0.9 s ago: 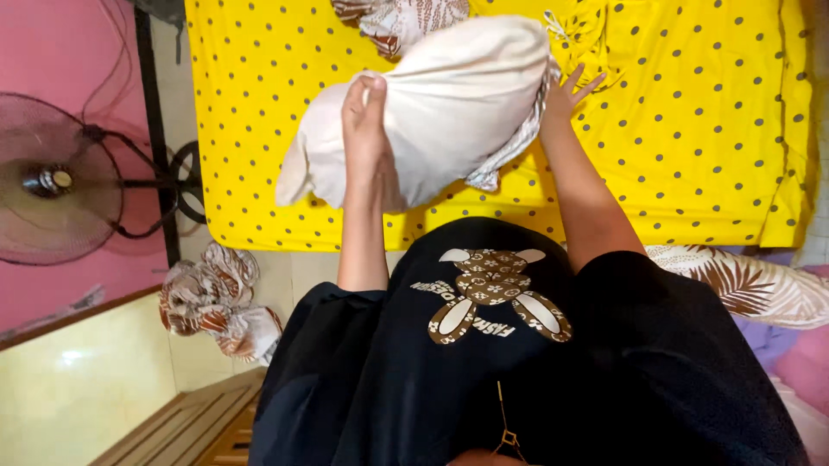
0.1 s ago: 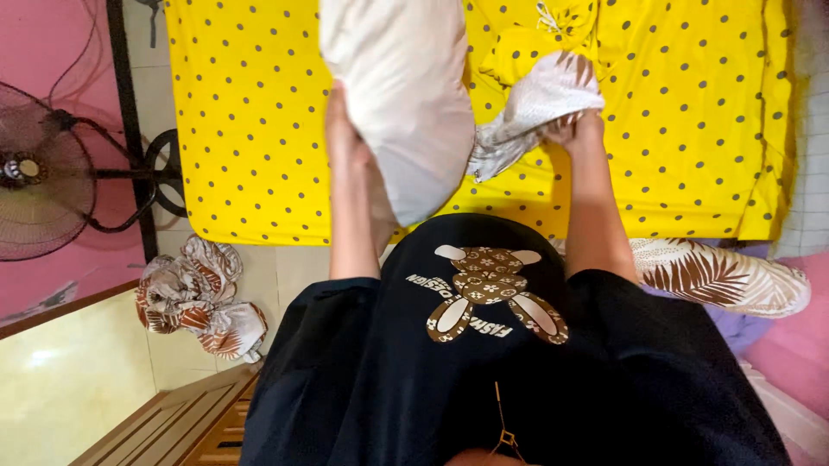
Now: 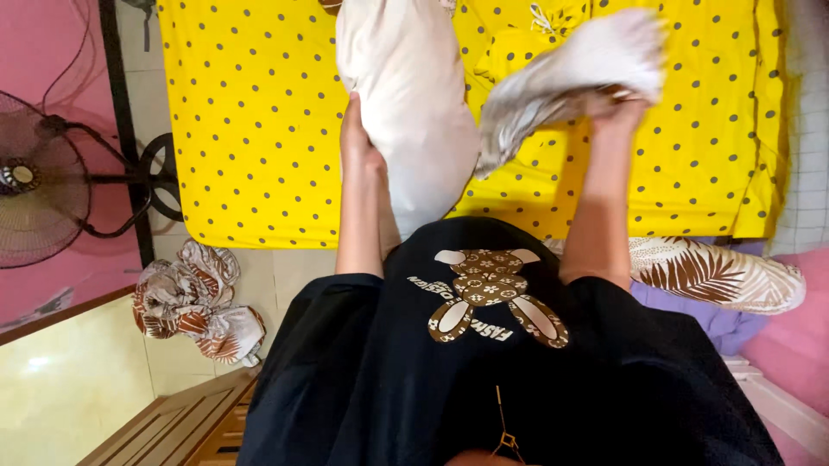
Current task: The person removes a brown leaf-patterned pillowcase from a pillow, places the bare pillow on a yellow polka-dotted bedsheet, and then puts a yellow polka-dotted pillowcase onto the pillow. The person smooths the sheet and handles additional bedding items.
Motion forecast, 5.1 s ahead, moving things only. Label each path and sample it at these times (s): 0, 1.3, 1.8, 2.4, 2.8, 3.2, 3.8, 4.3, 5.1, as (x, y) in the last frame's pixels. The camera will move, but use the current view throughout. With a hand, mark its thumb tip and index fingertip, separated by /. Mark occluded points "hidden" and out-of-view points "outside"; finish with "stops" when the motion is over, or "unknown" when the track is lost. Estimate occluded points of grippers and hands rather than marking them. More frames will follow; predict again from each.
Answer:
white pillow: (408, 104) (427, 46) (444, 69) (440, 72) (431, 65) (424, 68) stops
brown leaf-patterned pillowcase: (576, 75) (724, 56) stops
yellow polka-dotted pillowcase: (512, 62) (512, 62) (512, 62) (512, 62) (512, 62) (512, 62) (581, 60) outside (439, 60)
left hand: (351, 92)/(366, 84) (287, 34)/(257, 7) (403, 100)/(381, 72) (442, 109)/(430, 82) (436, 97)/(421, 76) (441, 103)/(399, 83) (440, 107)/(401, 86) (435, 63)/(435, 60) (436, 79)/(451, 68)

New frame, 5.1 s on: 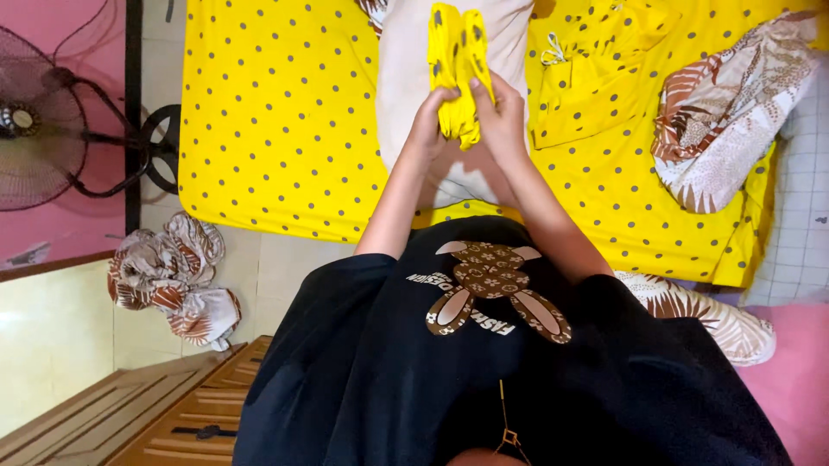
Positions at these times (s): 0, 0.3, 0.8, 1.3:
yellow polka-dotted pillowcase: (457, 71) (469, 51) (456, 87) (454, 74)
left hand: (451, 92)/(466, 84) (379, 64)/(401, 46) (366, 73)/(382, 57) (386, 68)/(406, 63)
right hand: (474, 81)/(468, 70) (553, 64)/(556, 47) (561, 73)/(590, 46) (522, 44)/(536, 31)

